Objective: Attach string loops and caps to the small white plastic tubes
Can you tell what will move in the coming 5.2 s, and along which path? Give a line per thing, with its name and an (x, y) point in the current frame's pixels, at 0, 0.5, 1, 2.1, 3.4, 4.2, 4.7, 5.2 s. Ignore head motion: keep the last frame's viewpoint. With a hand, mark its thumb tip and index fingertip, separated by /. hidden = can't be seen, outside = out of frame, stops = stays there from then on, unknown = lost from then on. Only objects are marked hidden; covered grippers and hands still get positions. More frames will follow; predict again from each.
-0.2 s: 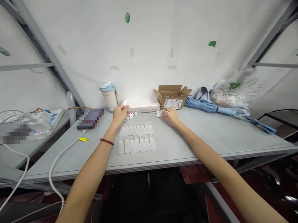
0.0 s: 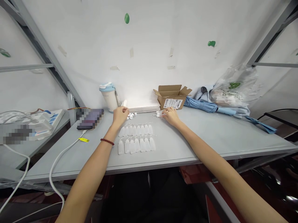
small translucent tube with string loop: (150, 129) (150, 129) (150, 129) (150, 129) (151, 121) (151, 122) (151, 121) (152, 120)
small white cap: hidden hidden hidden (140, 117) (146, 119) (147, 122) (148, 121) (149, 119)
left hand: (129, 110)/(130, 111) (130, 118)/(133, 117) (130, 119)/(134, 118) (142, 118)/(141, 117) (149, 121)/(147, 120) (150, 122)/(148, 121) (151, 122)/(149, 125) (151, 118)/(149, 124)
right hand: (162, 115)/(162, 114) (164, 114)/(162, 114) (163, 114)/(161, 114) (151, 129)/(150, 131) (153, 122)/(152, 123) (152, 122)/(153, 122) (152, 121)/(154, 121) (153, 118)/(156, 120)

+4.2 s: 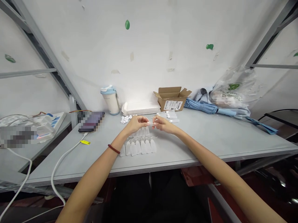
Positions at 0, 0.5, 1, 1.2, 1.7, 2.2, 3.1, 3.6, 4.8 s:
small translucent tube with string loop: (152, 124) (152, 123) (153, 122) (153, 123) (153, 124) (153, 121) (154, 119) (155, 118) (158, 114)
small white cap: (148, 123) (149, 123) (150, 121) (150, 122) (149, 124) (149, 121) (151, 120) (151, 119) (155, 114)
right hand: (153, 124)/(154, 123) (153, 123)/(155, 123) (154, 120)/(157, 121) (154, 120)/(157, 121) (153, 119)/(155, 122) (154, 116)/(156, 121) (154, 116)/(156, 116) (154, 115)/(157, 120) (160, 112)/(160, 116)

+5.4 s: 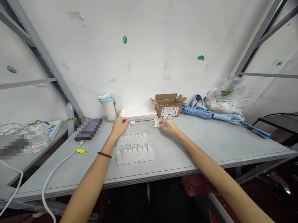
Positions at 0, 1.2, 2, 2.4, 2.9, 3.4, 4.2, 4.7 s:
small translucent tube with string loop: (145, 138) (144, 138) (150, 129) (147, 130) (146, 127) (146, 127) (148, 127) (149, 126)
left hand: (129, 120)/(130, 123) (128, 127)/(133, 126) (143, 128)/(142, 126) (144, 125)/(143, 124) (144, 126)/(143, 125) (145, 124)/(144, 127) (146, 122)/(145, 129) (148, 127)/(146, 128)
right hand: (160, 126)/(159, 125) (146, 138)/(143, 139) (150, 133)/(148, 132) (148, 134)/(146, 134) (148, 129)/(149, 129) (150, 126)/(152, 126) (151, 124)/(153, 126) (152, 122)/(154, 125)

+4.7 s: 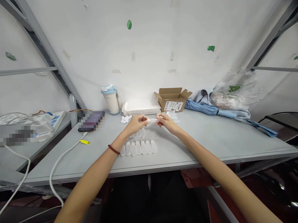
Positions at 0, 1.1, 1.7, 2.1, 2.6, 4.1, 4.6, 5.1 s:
small translucent tube with string loop: (153, 120) (154, 119) (154, 120) (155, 120) (166, 117) hidden hidden hidden
small translucent tube with string loop: (143, 132) (143, 132) (143, 132) (143, 132) (143, 132) (144, 133) (148, 129) (149, 121)
small white cap: (149, 120) (150, 120) (150, 120) (151, 121) (162, 116) hidden hidden hidden
left hand: (151, 121)/(150, 121) (151, 122)/(148, 127) (151, 119)/(147, 127) (152, 121)/(148, 125) (136, 114)/(135, 119) unknown
right hand: (156, 116)/(158, 119) (157, 116)/(162, 122) (156, 117)/(157, 122) (156, 116)/(158, 122) (166, 120)/(165, 119) (146, 136)/(141, 134) (148, 133)/(145, 132) (151, 127)/(147, 126)

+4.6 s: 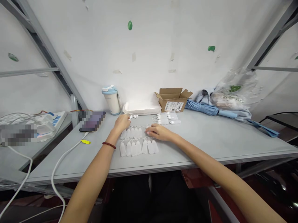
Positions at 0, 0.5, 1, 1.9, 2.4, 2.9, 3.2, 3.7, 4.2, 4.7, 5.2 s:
small translucent tube with string loop: (148, 129) (149, 121) (147, 124) (151, 121) stops
small white cap: hidden (142, 119) (145, 121) (147, 121) (147, 121) (149, 120) stops
left hand: (129, 121)/(131, 122) (146, 120)/(145, 121) (148, 121)/(147, 123) (149, 121)/(149, 121) (150, 122)/(150, 121) (151, 120)/(149, 124) (150, 117)/(147, 124) (150, 118)/(148, 125) (152, 120)/(150, 124) (155, 122)/(151, 128) (152, 119)/(148, 126)
right hand: (148, 133)/(145, 133) (151, 127)/(148, 126) (152, 130)/(149, 130) (153, 120)/(154, 120) (153, 120)/(154, 120) (154, 118)/(155, 120) (154, 119)/(155, 120) (154, 119)/(155, 120) (155, 116)/(157, 119) (157, 115)/(157, 119) (155, 118)/(156, 124)

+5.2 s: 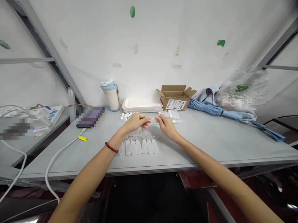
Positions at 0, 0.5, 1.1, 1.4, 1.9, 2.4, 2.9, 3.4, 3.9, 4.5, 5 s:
small translucent tube with string loop: (154, 120) (155, 118) (154, 119) (156, 120) (164, 108) stops
small translucent tube with string loop: (139, 132) (139, 132) (139, 132) (139, 132) (139, 132) (139, 132) (139, 132) (144, 129) (145, 121) (148, 121) (150, 120)
small white cap: (151, 120) (151, 118) (151, 119) (153, 122) (160, 109) stops
left hand: (153, 117)/(148, 125) (155, 116)/(151, 122) (153, 117)/(151, 126) (154, 121)/(149, 128) (129, 112)/(130, 112) (134, 115)/(138, 114) (135, 115)/(138, 114) (144, 115)/(143, 113) (143, 113)/(144, 111) (146, 113)/(146, 109) (147, 116)/(147, 117)
right hand: (156, 116)/(157, 122) (157, 113)/(161, 122) (157, 115)/(158, 123) (156, 115)/(163, 123) (165, 107)/(164, 107) (168, 109)/(166, 107) (148, 128)/(142, 127) (145, 131)/(143, 134) (149, 128)/(146, 129) (153, 120)/(154, 121) (154, 118)/(155, 120)

